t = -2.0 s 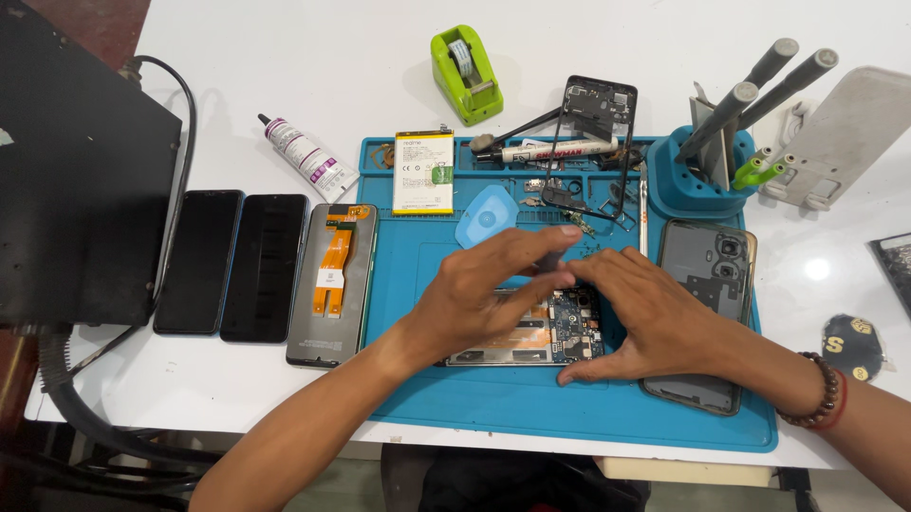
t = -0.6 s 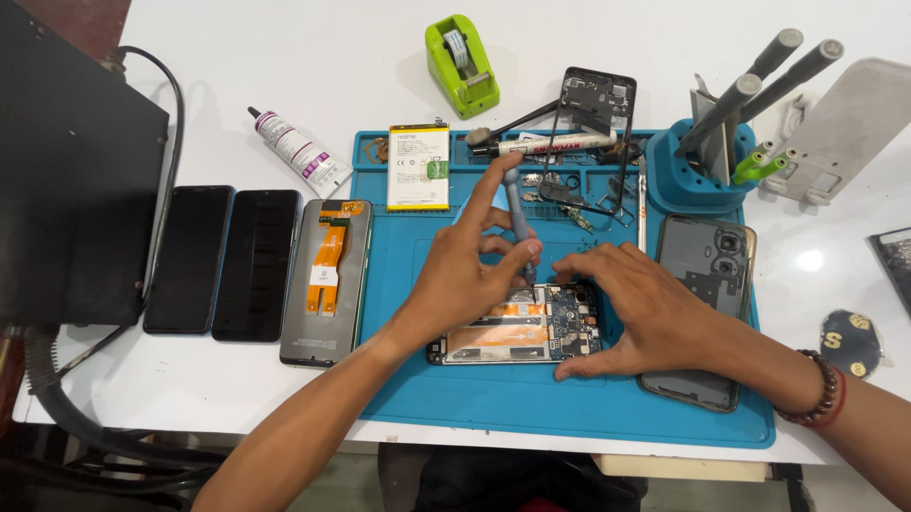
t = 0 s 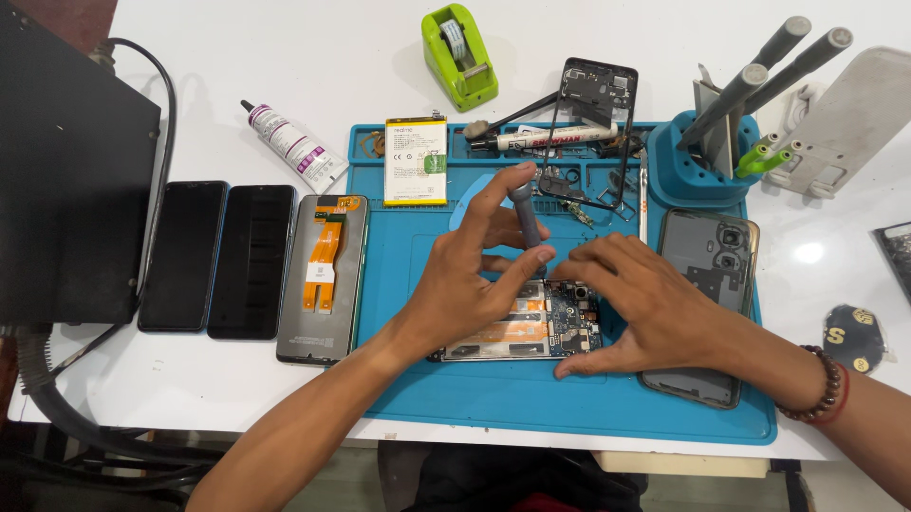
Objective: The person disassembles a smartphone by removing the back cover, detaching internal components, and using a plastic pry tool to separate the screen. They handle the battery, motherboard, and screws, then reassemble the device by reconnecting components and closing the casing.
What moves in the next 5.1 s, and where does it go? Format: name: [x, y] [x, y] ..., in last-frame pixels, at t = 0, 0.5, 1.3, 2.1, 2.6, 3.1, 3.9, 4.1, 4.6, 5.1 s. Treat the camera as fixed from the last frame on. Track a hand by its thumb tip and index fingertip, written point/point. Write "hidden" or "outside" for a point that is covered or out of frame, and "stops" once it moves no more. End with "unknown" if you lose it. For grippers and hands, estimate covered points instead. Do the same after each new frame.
opened smartphone with exposed circuit board: [515, 320] [516, 320] [513, 321] [519, 318] [522, 317] [519, 318] [546, 271] stops
blue precision screwdriver: [532, 236] [519, 230] [517, 236] [469, 248] [450, 241] stops
flat metal pry tool: [643, 202] [643, 202] [643, 202] [643, 202] [656, 230] [660, 219] [680, 200] [678, 195] [665, 192] [678, 198]
left hand: [547, 261]/[524, 164] [543, 253]/[507, 153] [541, 252]/[505, 151] [465, 262]/[486, 226] [501, 374]/[508, 277] [494, 366]/[503, 279] [557, 320]/[524, 242] [557, 320]/[524, 242] [559, 319]/[526, 240] [566, 320]/[527, 233]
right hand: [564, 378]/[561, 276] [562, 376]/[557, 301] [563, 378]/[555, 308] [659, 213]/[667, 189] [640, 229]/[670, 193] [663, 210]/[643, 175] [684, 205]/[691, 180] [679, 205]/[684, 181] [673, 191]/[668, 183] [685, 200]/[695, 182]

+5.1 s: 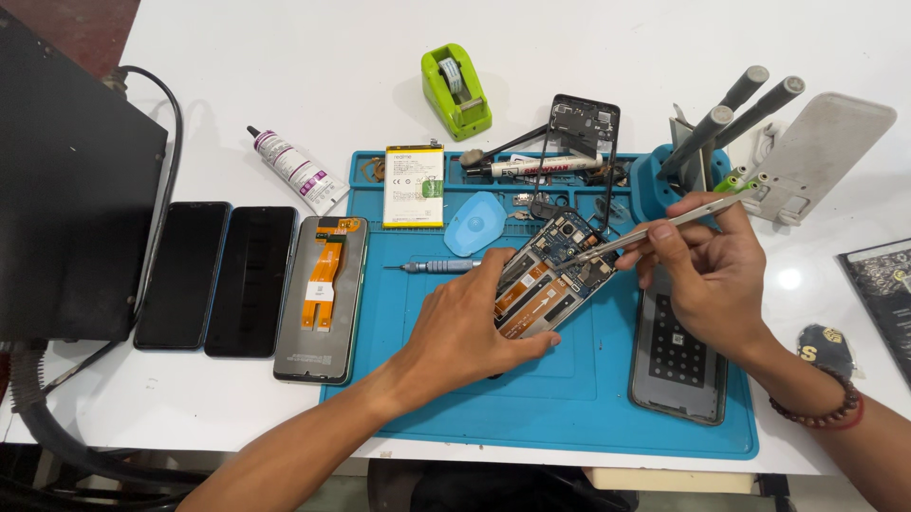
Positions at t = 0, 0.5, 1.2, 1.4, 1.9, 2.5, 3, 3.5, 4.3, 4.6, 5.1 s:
opened smartphone with exposed circuit board: [538, 293] [538, 294] [536, 291] [538, 292] [535, 281] [544, 272] [579, 286] [567, 272] [545, 249] [539, 260] [535, 265]
flat metal pry tool: [652, 230] [654, 231] [656, 239] [660, 245] [679, 256] [620, 233] stops
left hand: [554, 342]/[517, 259] [561, 347]/[518, 264] [538, 272]/[517, 287] [540, 273]/[513, 294] [508, 265]/[506, 271] [521, 272]/[531, 251] [558, 309]/[564, 273] [540, 280]/[546, 256] [537, 291]/[527, 224] [548, 318]/[518, 213] [550, 323]/[481, 188]
right hand: [662, 229]/[671, 214] [666, 230]/[676, 212] [656, 247]/[667, 225] [650, 254]/[668, 233] [683, 227]/[668, 203] [637, 240]/[642, 228] [587, 281]/[600, 266] [579, 315]/[594, 300] [553, 361]/[564, 292] [571, 365]/[567, 303] [576, 365]/[567, 301]

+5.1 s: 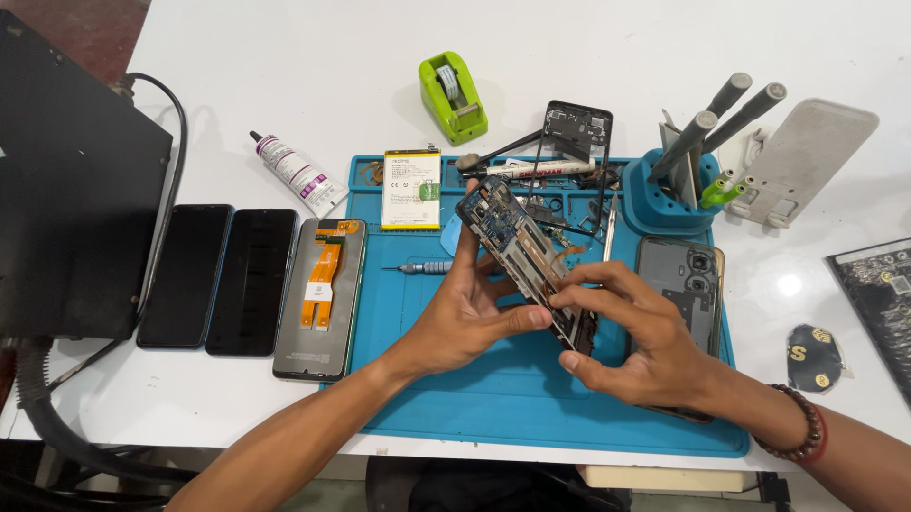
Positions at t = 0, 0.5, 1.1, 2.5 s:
opened smartphone with exposed circuit board: [527, 265] [525, 260] [522, 266] [495, 331]
left hand: [540, 320]/[475, 189] [546, 323]/[469, 188] [544, 323]/[465, 195] [466, 392]/[481, 315]
right hand: [566, 362]/[558, 300] [562, 358]/[553, 302] [567, 356]/[552, 305] [543, 339]/[555, 308]

